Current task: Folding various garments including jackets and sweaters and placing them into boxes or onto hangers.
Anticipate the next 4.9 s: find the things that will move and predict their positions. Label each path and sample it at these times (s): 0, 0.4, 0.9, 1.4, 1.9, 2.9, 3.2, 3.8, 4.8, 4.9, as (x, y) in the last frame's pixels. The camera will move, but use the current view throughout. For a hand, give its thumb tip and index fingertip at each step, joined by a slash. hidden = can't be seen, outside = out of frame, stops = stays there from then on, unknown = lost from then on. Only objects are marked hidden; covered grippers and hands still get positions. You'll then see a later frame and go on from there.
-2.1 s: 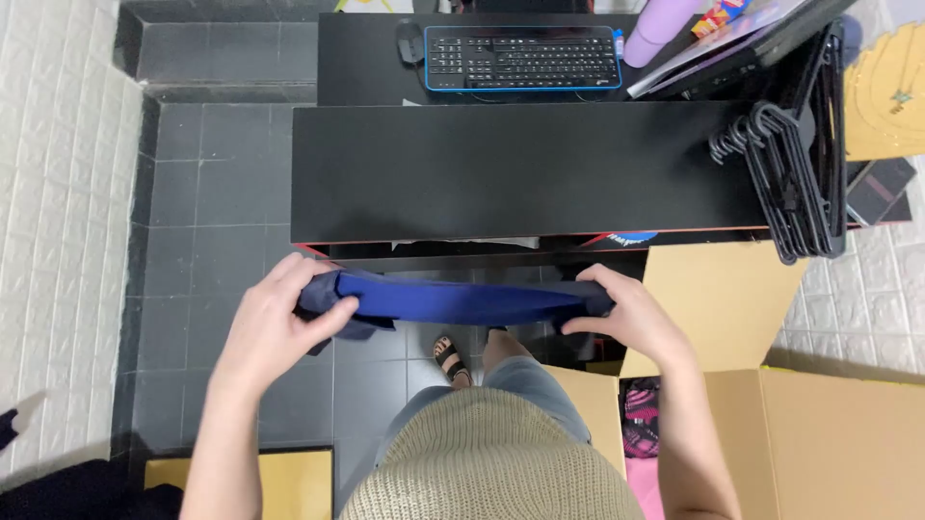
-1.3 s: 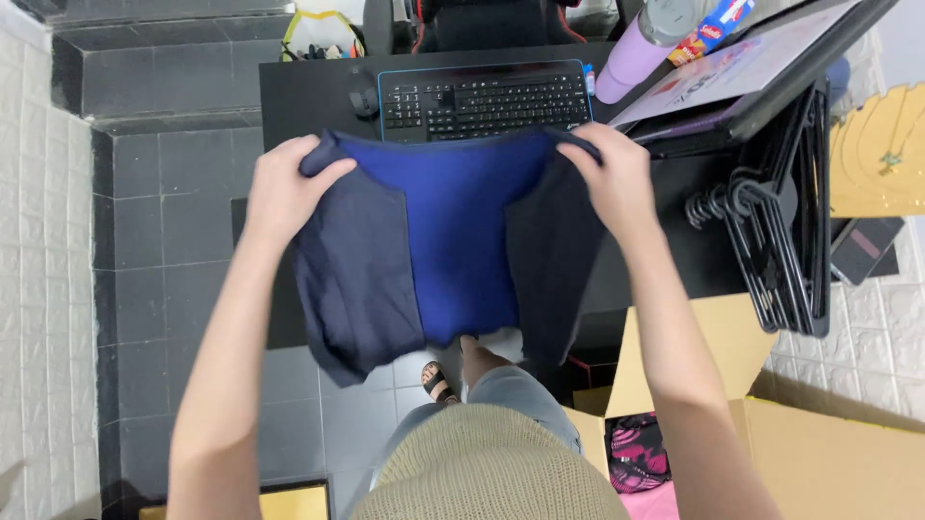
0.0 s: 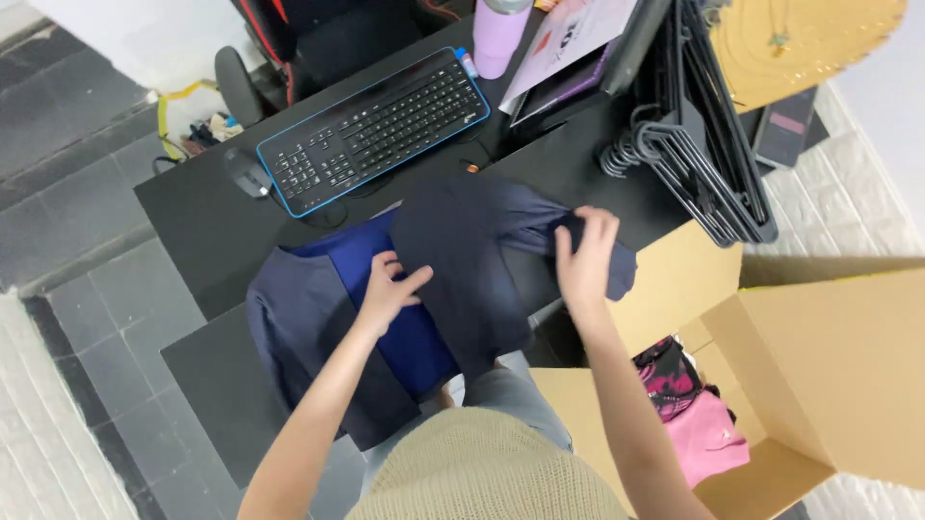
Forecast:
navy jacket with blue lining: (405, 300) (396, 308) (399, 303) (396, 308) (383, 324) (371, 334) (376, 342) (374, 329) (367, 320) (361, 323)
left hand: (430, 269)/(398, 256) (427, 300)/(397, 265) (447, 203)/(485, 164) (449, 209)/(461, 194) (382, 256)/(389, 237) (362, 241)/(365, 228) (395, 281)/(384, 267) (405, 253)/(405, 241) (433, 267)/(439, 235) (428, 273)/(432, 242)
right hand: (561, 230)/(576, 214) (516, 321)/(531, 315) (513, 322)/(526, 318) (496, 348)/(486, 331) (514, 309)/(526, 285) (436, 415)/(429, 389) (449, 406)/(451, 376) (483, 392)/(474, 372) (451, 368)/(446, 339) (438, 361)/(429, 333)

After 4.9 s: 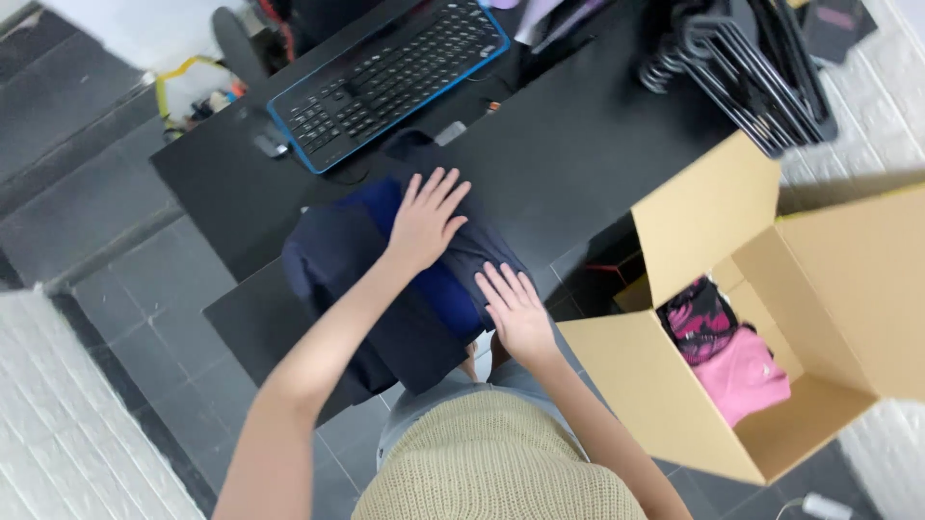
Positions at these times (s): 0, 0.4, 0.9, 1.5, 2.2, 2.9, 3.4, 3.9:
navy jacket with blue lining: (405, 272) (390, 281) (414, 282) (424, 269) (429, 259) (439, 249) stops
left hand: (468, 216)/(470, 182) (369, 328)/(349, 316) (350, 379)/(349, 372) (434, 357)/(412, 361) (479, 336)/(466, 330) (449, 328)/(447, 328) (443, 339)/(444, 335) (458, 329)/(439, 349)
right hand: (487, 304)/(476, 276) (419, 246)/(401, 246) (320, 243)/(292, 262) (346, 213)/(331, 218) (425, 212)/(401, 201) (372, 190)/(362, 190) (363, 204)/(358, 199) (398, 271)/(394, 258)

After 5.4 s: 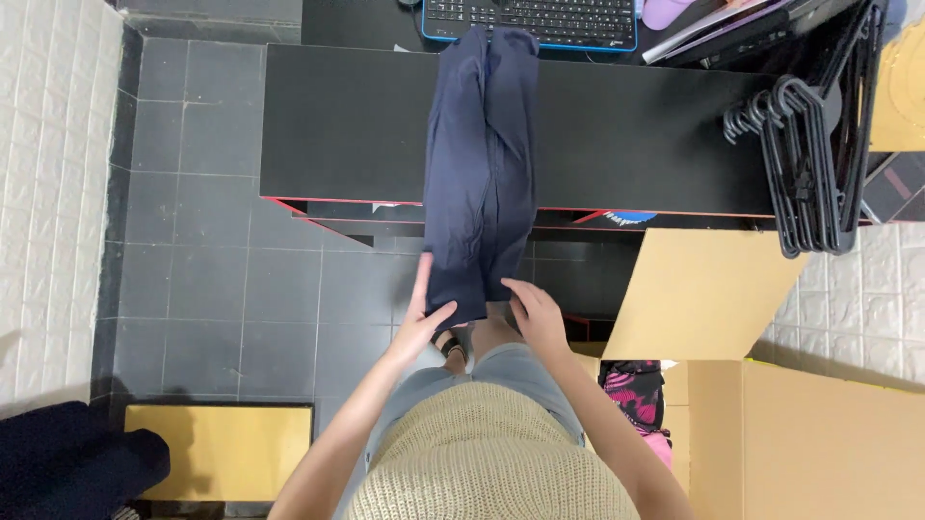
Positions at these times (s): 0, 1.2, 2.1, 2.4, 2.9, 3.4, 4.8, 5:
navy jacket with blue lining: (481, 181) (481, 134) (488, 167) (495, 143) (495, 121) (490, 116) (519, 261) (532, 324)
left hand: (453, 300)/(428, 249) (461, 207)/(457, 179) (452, 230)/(467, 212) (471, 127)/(473, 138) (470, 120)/(447, 92) (497, 137)/(497, 102) (518, 222)/(517, 207) (541, 289)/(541, 276)
right hand: (514, 299)/(501, 280) (520, 208)/(498, 191) (523, 239)/(514, 205) (519, 181)/(515, 164) (516, 138)/(535, 96) (493, 153)/(496, 116) (537, 297)/(541, 286) (541, 364)/(552, 354)

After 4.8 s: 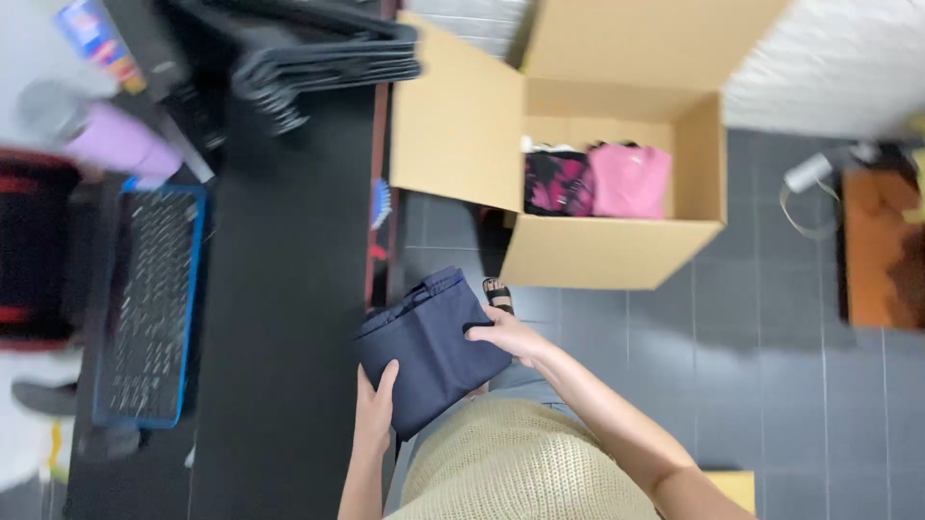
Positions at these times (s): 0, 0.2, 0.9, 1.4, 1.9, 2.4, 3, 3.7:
navy jacket with blue lining: (429, 350) (518, 326) (684, 187) (686, 169) (706, 158) (721, 158) (682, 177) (682, 174)
left hand: (390, 361)/(373, 345) (457, 330)/(444, 317) (620, 216)/(588, 212) (646, 199)/(616, 193) (654, 196)/(634, 187) (676, 198)/(659, 192) (648, 215)/(636, 208) (656, 216)/(657, 196)
right hand: (465, 335)/(454, 320) (531, 331)/(521, 307) (673, 223)/(667, 219) (676, 207)/(670, 204) (694, 201)/(695, 199) (713, 196)/(717, 184) (670, 208)/(673, 201) (665, 218)/(672, 201)

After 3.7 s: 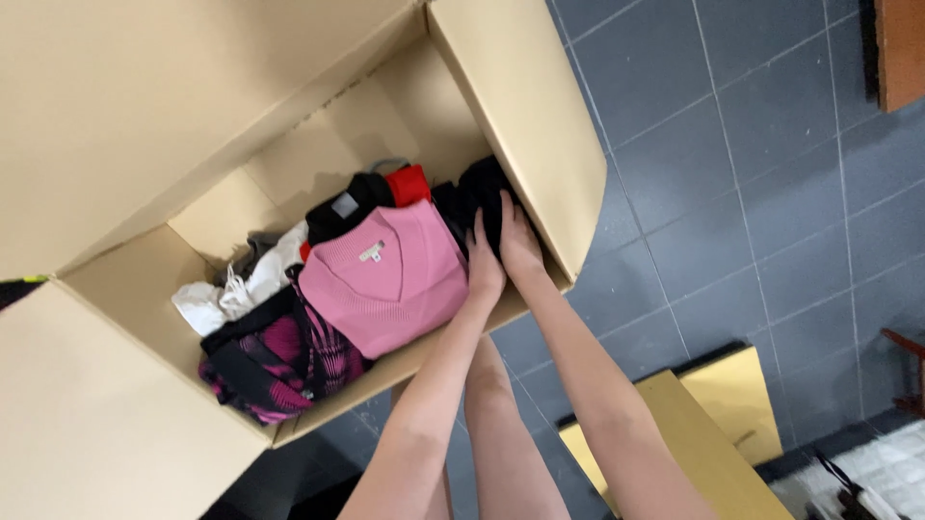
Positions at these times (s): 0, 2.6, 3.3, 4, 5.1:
navy jacket with blue lining: (477, 199) outside hidden hidden hidden
left hand: (489, 249)/(475, 208) outside outside outside outside
right hand: (507, 231)/(507, 187) outside outside outside outside

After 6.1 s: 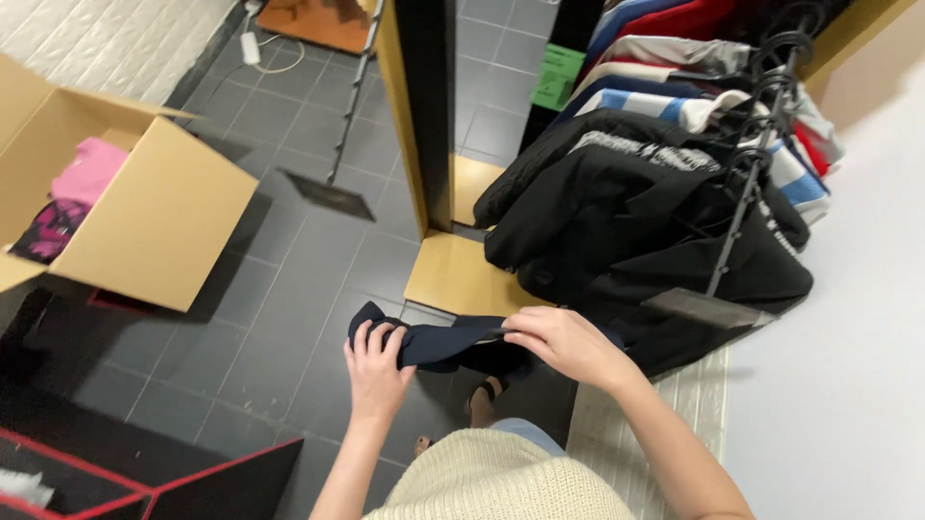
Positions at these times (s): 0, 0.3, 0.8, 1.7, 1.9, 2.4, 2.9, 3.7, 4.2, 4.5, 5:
dark navy blazer with lapels: (455, 344) (412, 371) (407, 406) (406, 397) (404, 402) (374, 418) (374, 430) (348, 452) outside outside outside
black plastic hanger: (499, 334) (465, 370) (428, 407) (493, 377) (471, 354) (512, 334) (399, 385) (152, 497) outside outside outside
left hand: (409, 358)/(402, 332) (323, 395)/(324, 367) (282, 430)/(301, 410) (324, 414)/(332, 426) (332, 413)/(326, 433) (307, 449)/(305, 460) (301, 476)/(302, 483) (356, 508)/(253, 515) outside outside outside
right hand: (509, 332)/(499, 334) (479, 370)/(473, 373) (453, 395)/(461, 401) (536, 355)/(530, 371) (554, 350)/(542, 362) (593, 359)/(585, 367) (392, 449)/(394, 371) outside outside outside outside

